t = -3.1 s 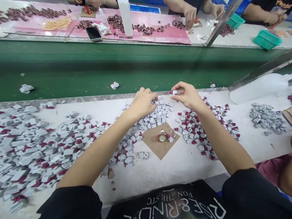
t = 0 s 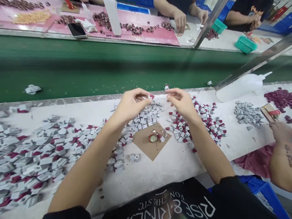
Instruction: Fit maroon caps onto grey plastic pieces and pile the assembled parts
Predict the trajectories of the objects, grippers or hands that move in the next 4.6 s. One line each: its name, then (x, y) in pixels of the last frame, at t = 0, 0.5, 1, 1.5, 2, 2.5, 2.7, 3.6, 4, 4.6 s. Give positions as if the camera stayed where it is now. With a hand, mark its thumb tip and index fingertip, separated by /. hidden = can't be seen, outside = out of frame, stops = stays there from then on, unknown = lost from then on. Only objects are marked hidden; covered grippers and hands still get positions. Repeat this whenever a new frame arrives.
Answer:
grey piece with maroon cap: (151, 97) (140, 83) (111, 90) stops
grey piece with maroon cap: (167, 88) (161, 86) (163, 97) (161, 122) (163, 138) (160, 141) (159, 141) (167, 130) (170, 119) (165, 123)
small grey plastic piece: hidden hidden hidden hidden hidden (148, 122) (146, 122) (153, 120) (162, 118) (161, 121)
left hand: (152, 100)/(151, 98) (140, 88)/(137, 85) (157, 91)/(156, 94) (157, 120)/(159, 120) (148, 119)/(149, 118) (149, 124)/(150, 121) (150, 125)/(151, 121) (156, 125)/(153, 120) (171, 121)/(166, 118) (165, 126)/(164, 123)
right hand: (166, 97)/(163, 93) (161, 89)/(161, 86) (163, 102)/(167, 100) (163, 125)/(163, 121) (167, 140)/(165, 138) (164, 143)/(162, 144) (164, 143)/(161, 144) (169, 131)/(171, 131) (171, 120)/(174, 121) (164, 124)/(167, 124)

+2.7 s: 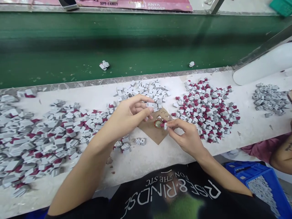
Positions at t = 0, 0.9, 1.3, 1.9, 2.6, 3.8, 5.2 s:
grey piece with maroon cap: (164, 125) (173, 114) (180, 97) (173, 102) (142, 62) (65, 61) (65, 61)
grey piece with maroon cap: (192, 64) (192, 64) (192, 64) (192, 64) (157, 65) (166, 125) (176, 110)
small grey plastic piece: (150, 105) (158, 103) (168, 100) (166, 104) hidden hidden hidden
small grey plastic piece: hidden hidden hidden hidden hidden (146, 95) (158, 101)
left hand: (154, 108)/(155, 105) (161, 108)/(157, 103) (179, 103)/(172, 100) (171, 109)/(170, 106) (142, 69)/(140, 66) (147, 97)/(150, 96) (162, 105)/(159, 99)
right hand: (169, 128)/(166, 129) (175, 115)/(177, 115) (178, 103)/(181, 104) (170, 107)/(173, 107) (155, 69)/(154, 66) (169, 127)/(166, 127) (177, 112)/(179, 111)

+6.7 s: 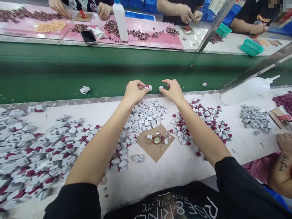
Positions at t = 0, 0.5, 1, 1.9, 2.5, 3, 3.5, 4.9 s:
grey piece with maroon cap: (149, 88) (144, 86) (36, 90) stops
grey piece with maroon cap: (161, 88) (154, 91) (162, 103) (170, 140) (165, 142) (164, 143) (171, 131) (155, 113)
small grey plastic piece: hidden hidden hidden hidden (137, 108) (148, 119) (161, 122) (152, 112)
left hand: (148, 92)/(146, 89) (144, 91)/(143, 85) (160, 109)/(164, 103) (160, 137)/(169, 119) (139, 110)/(140, 108) (150, 122)/(149, 119) (162, 124)/(162, 122) (154, 115)/(153, 113)
right hand: (162, 90)/(161, 84) (155, 93)/(155, 90) (158, 104)/(164, 108) (169, 140)/(169, 137) (166, 143)/(165, 140) (165, 143)/(164, 142) (172, 131)/(173, 128) (158, 111)/(157, 109)

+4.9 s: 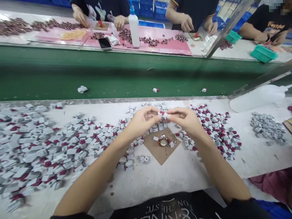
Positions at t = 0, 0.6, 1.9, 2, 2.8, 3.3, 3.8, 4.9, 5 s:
grey piece with maroon cap: (163, 114) (146, 88) (131, 92) stops
grey piece with maroon cap: (156, 90) (159, 90) (171, 146) (171, 145) (171, 144) (179, 131) (178, 122) (173, 129) (170, 137)
small grey plastic piece: hidden hidden hidden hidden (161, 124) (159, 119) (163, 118) (161, 118) (151, 111)
left hand: (162, 116)/(161, 114) (146, 91)/(143, 89) (153, 122)/(157, 123) (154, 123)/(156, 124) (163, 128)/(162, 124) (164, 120)/(162, 116) (166, 120)/(166, 119) (163, 120)/(161, 117) (155, 114)/(152, 112)
right hand: (165, 113)/(164, 111) (155, 86)/(155, 84) (173, 146)/(171, 145) (173, 146)/(170, 145) (175, 145)/(170, 146) (180, 131)/(181, 131) (179, 121)/(179, 120) (175, 128)/(174, 128) (173, 135)/(172, 135)

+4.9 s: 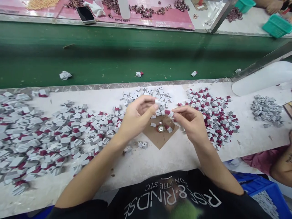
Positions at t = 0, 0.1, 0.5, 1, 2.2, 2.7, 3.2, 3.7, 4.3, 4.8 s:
grey piece with maroon cap: (169, 113) (166, 122) (165, 130) (174, 115) (108, 94) (57, 65) (94, 70) (82, 65) stops
small grey plastic piece: (157, 103) (145, 96) (145, 98) (158, 107) (138, 97) (76, 76) hidden hidden hidden hidden
left hand: (159, 104)/(157, 101) (150, 99)/(146, 97) (150, 100)/(145, 99) (161, 109)/(159, 106) (137, 100)/(137, 97) (81, 79)/(78, 78) (95, 76)/(94, 77) (133, 81)/(131, 76) (156, 88)/(156, 86) (191, 108)/(189, 106)
right hand: (172, 113)/(172, 114) (170, 120)/(169, 121) (169, 129)/(166, 130) (177, 114)/(176, 114) (143, 95)/(142, 93) (104, 72)/(102, 74) (156, 68)/(155, 69) (196, 71)/(195, 71) (212, 99)/(209, 96) (204, 101)/(200, 98)

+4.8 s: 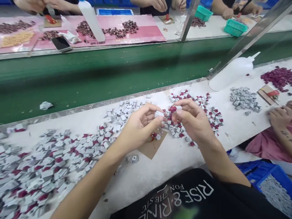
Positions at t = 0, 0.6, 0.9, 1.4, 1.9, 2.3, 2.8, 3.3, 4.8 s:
grey piece with maroon cap: (175, 109) (160, 137) (159, 140) (154, 140) (157, 135) (158, 135) (158, 126) (128, 86) hidden
small grey plastic piece: (159, 114) (151, 135) (146, 140) (140, 143) (146, 137) (151, 135) (153, 126) hidden hidden
left hand: (165, 117)/(164, 114) (161, 135)/(161, 137) (153, 142)/(150, 140) (145, 148)/(143, 141) (152, 140)/(151, 136) (158, 140)/(155, 134) (158, 128)/(154, 125) (132, 89)/(126, 88) (145, 105)/(140, 105)
right hand: (175, 109)/(174, 105) (159, 142)/(158, 137) (161, 142)/(159, 138) (158, 141)/(153, 142) (158, 137)/(159, 133) (159, 138)/(160, 133) (162, 126)/(161, 123) (179, 114)/(182, 112) (153, 98)/(155, 93)

